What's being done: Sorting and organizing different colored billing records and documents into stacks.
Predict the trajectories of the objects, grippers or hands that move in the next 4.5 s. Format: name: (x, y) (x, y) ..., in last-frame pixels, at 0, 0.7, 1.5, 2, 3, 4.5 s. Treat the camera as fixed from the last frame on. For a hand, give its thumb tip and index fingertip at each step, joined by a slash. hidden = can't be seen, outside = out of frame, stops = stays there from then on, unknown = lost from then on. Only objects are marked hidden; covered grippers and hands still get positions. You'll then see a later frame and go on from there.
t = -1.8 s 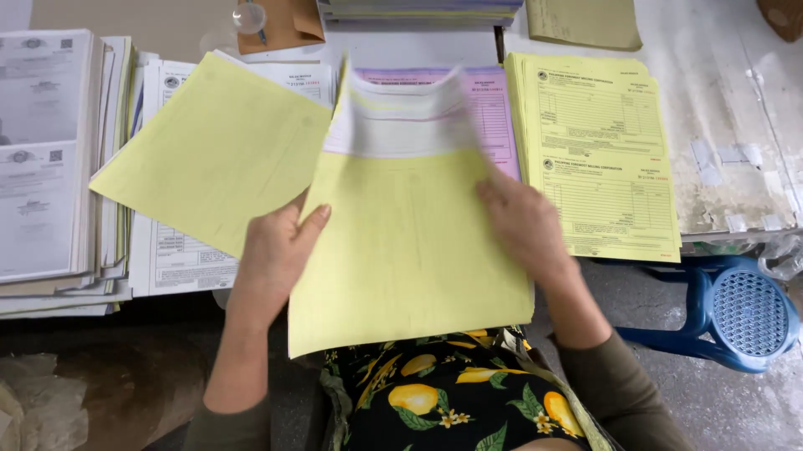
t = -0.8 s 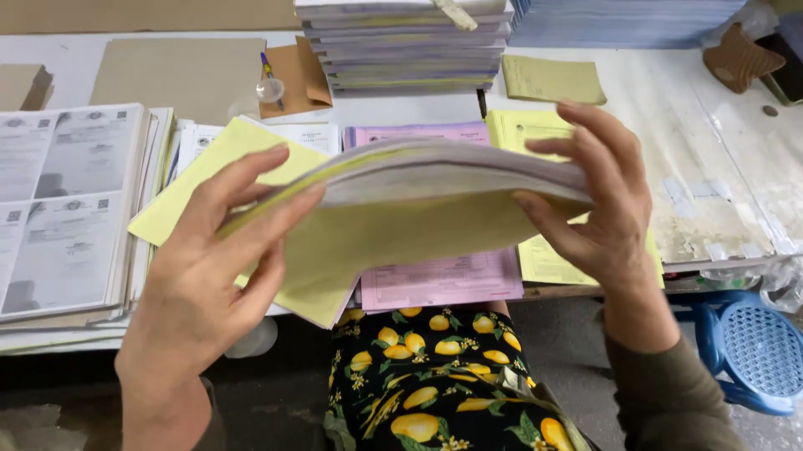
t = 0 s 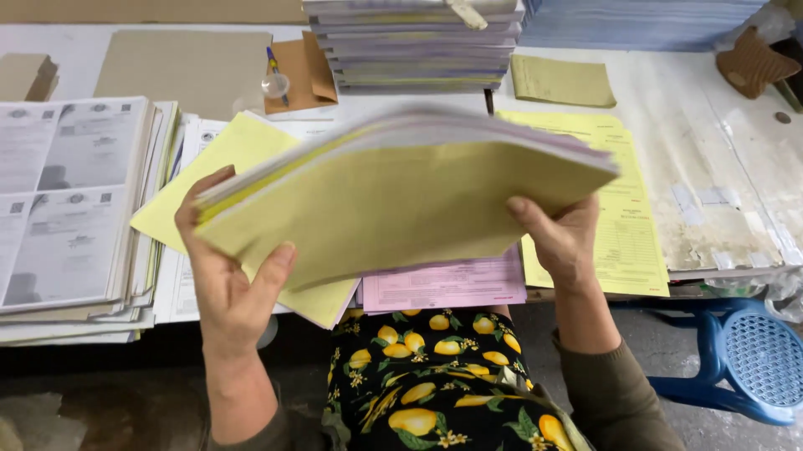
thick stack of yellow, white and pink forms: (408, 194) (414, 169) (422, 238) (409, 240) (417, 191) (401, 250)
left hand: (294, 235)/(251, 182) (324, 172)/(330, 141) (356, 225)/(381, 177) (324, 214)/(329, 207) (299, 225)/(258, 181) (337, 207)/(351, 160)
right hand: (514, 203)/(531, 154) (484, 162)/(476, 146) (499, 187)/(497, 146) (489, 195)/(472, 197) (534, 199)/(550, 176) (447, 259)/(451, 177)

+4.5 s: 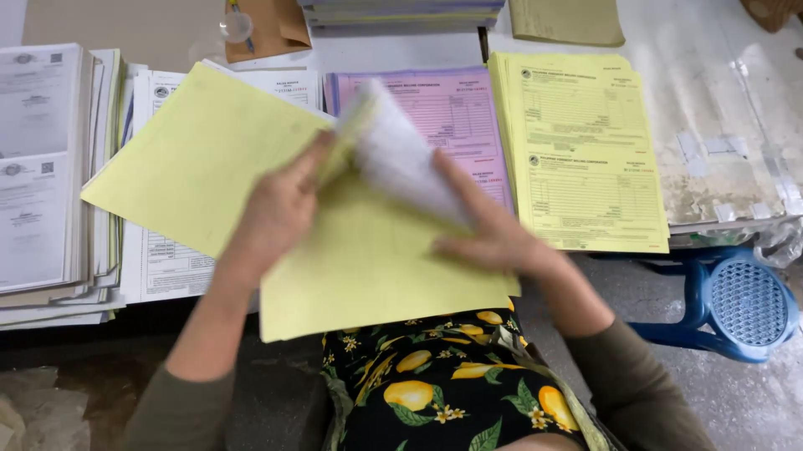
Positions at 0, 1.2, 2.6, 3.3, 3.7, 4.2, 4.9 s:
thick stack of yellow, white and pink forms: (389, 232) (428, 191) (381, 184) (420, 223) (411, 245) (423, 84) (409, 63)
left hand: (316, 185)/(328, 131) (266, 233)/(250, 201) (317, 195)/(297, 143) (349, 187)/(346, 127) (358, 195)/(327, 156) (275, 134)/(293, 107) (284, 113)/(272, 85)
right hand: (439, 239)/(443, 150) (558, 197)/(573, 164) (530, 171)/(464, 177) (462, 131)/(455, 144) (420, 188)/(417, 141) (580, 90)/(568, 69) (510, 64)/(506, 62)

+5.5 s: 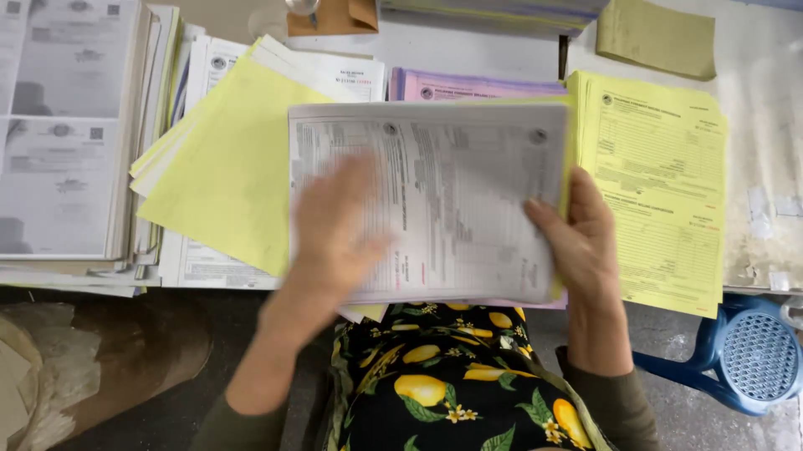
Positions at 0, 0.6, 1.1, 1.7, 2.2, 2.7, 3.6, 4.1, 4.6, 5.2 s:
thick stack of yellow, white and pink forms: (429, 203) (429, 233) (482, 188) (461, 176) (455, 156) (406, 200) (409, 233) (434, 224) (471, 224) (476, 168)
left hand: (395, 246)/(373, 169) (375, 196)/(363, 141) (293, 259)/(255, 202) (306, 206)/(255, 159) (344, 149)/(343, 128) (355, 150)/(363, 120) (342, 248)/(309, 188) (339, 239)/(344, 219) (298, 260)/(287, 239) (329, 187)/(307, 161)
right hand: (535, 203)/(539, 168) (487, 209)/(500, 181) (649, 226)/(654, 206) (586, 213)/(612, 196) (546, 170)/(542, 153) (481, 245)/(491, 162) (490, 200)/(506, 155) (527, 175)/(510, 184) (643, 251)/(647, 231) (605, 213)/(635, 186)

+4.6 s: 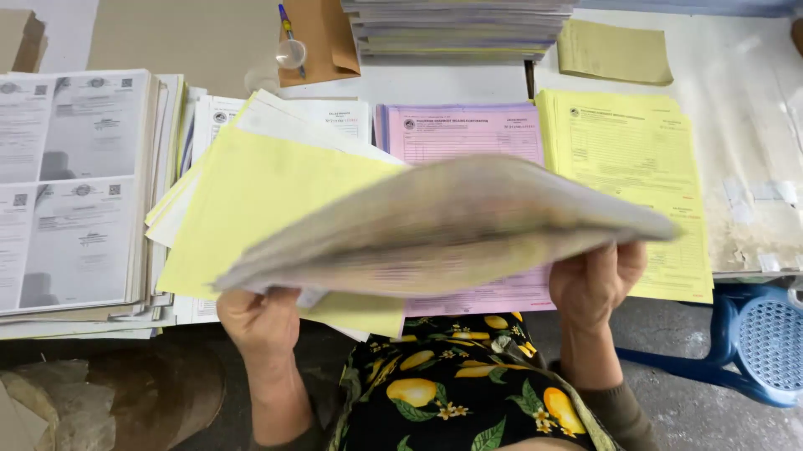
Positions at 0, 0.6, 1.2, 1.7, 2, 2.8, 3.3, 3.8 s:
thick stack of yellow, white and pink forms: (445, 229) (444, 179) (432, 166) (386, 218) (447, 237) (418, 194) (431, 144) (431, 182)
left hand: (291, 278)/(280, 259) (315, 209)/(293, 188) (290, 201)/(283, 169) (339, 160)/(343, 154) (371, 212)/(410, 187) (322, 190)/(334, 176) (270, 206)/(255, 185) (307, 190)/(265, 152)
right hand: (608, 239)/(610, 220) (567, 207)/(591, 180) (532, 195)/(548, 165) (498, 226)/(455, 201) (491, 222)/(503, 153) (534, 141)/(524, 162) (610, 179)/(599, 169) (579, 172)/(602, 143)

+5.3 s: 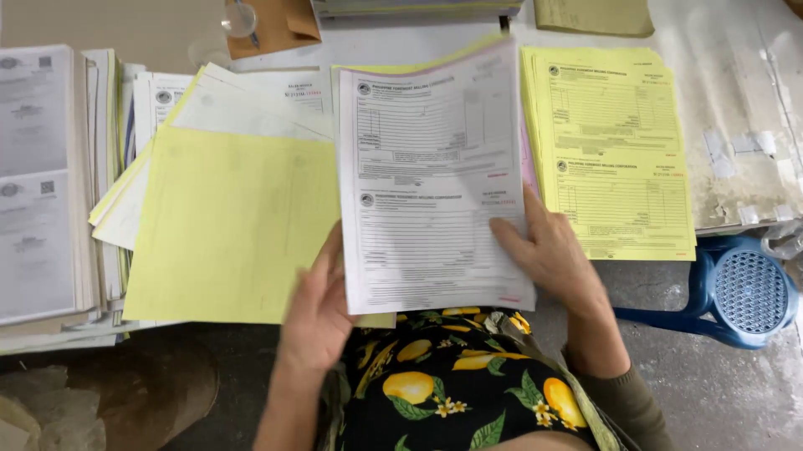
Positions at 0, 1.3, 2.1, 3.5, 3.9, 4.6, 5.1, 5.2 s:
thick stack of yellow, white and pink forms: (434, 185) (438, 219) (476, 137) (456, 200) (432, 236) (480, 133) (514, 75) (402, 114)
left hand: (309, 271)/(357, 220) (385, 180)/(373, 158) (332, 223)/(316, 192) (386, 156)/(393, 109) (405, 191)/(365, 126) (334, 196)/(309, 155) (342, 33)/outside (254, 37)/outside
right hand: (493, 219)/(504, 181) (479, 178)/(482, 131) (630, 183)/(674, 136) (494, 170)/(494, 121) (469, 190)/(471, 141) (600, 200)/(612, 188) (561, 142)/(580, 110) (454, 159)/(449, 118)

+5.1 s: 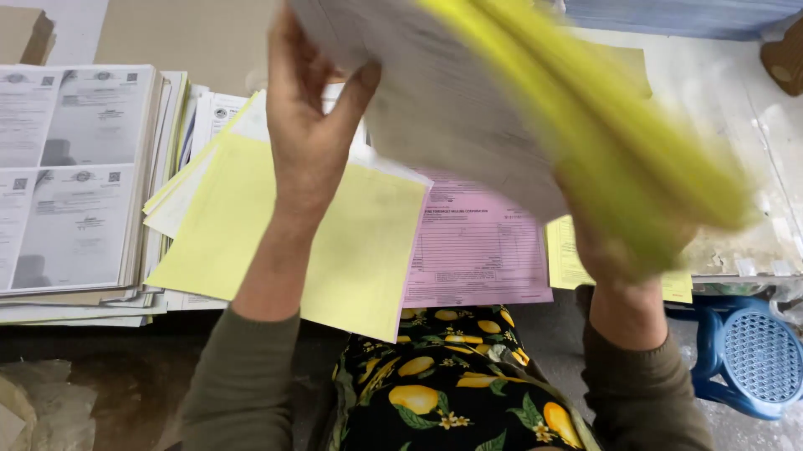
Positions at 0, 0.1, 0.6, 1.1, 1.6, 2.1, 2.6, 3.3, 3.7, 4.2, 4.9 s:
thick stack of yellow, white and pink forms: (514, 113) (418, 138) (384, 203) (408, 226) (441, 164) (446, 202) (435, 171) (382, 234) (424, 230) (460, 152) (457, 190)
left hand: (374, 72)/(316, 9) (305, 71)/outside (305, 214)/(293, 187) (376, 222)/(339, 159) (280, 226)/(271, 213) (332, 231)/(266, 166) (316, 207)/(305, 178) (337, 166)/(329, 121) (352, 236)/(328, 199) (294, 224)/(300, 197) (329, 213)/(302, 184)
right hand: (556, 173)/(572, 146) (461, 180)/(458, 143) (469, 193)/(515, 119) (463, 209)/(460, 167) (565, 202)/(556, 183) (548, 211)/(580, 167) (530, 189)/(536, 168) (453, 242)/(441, 194) (496, 212)/(499, 178) (611, 202)/(598, 208) (567, 215)/(577, 206)

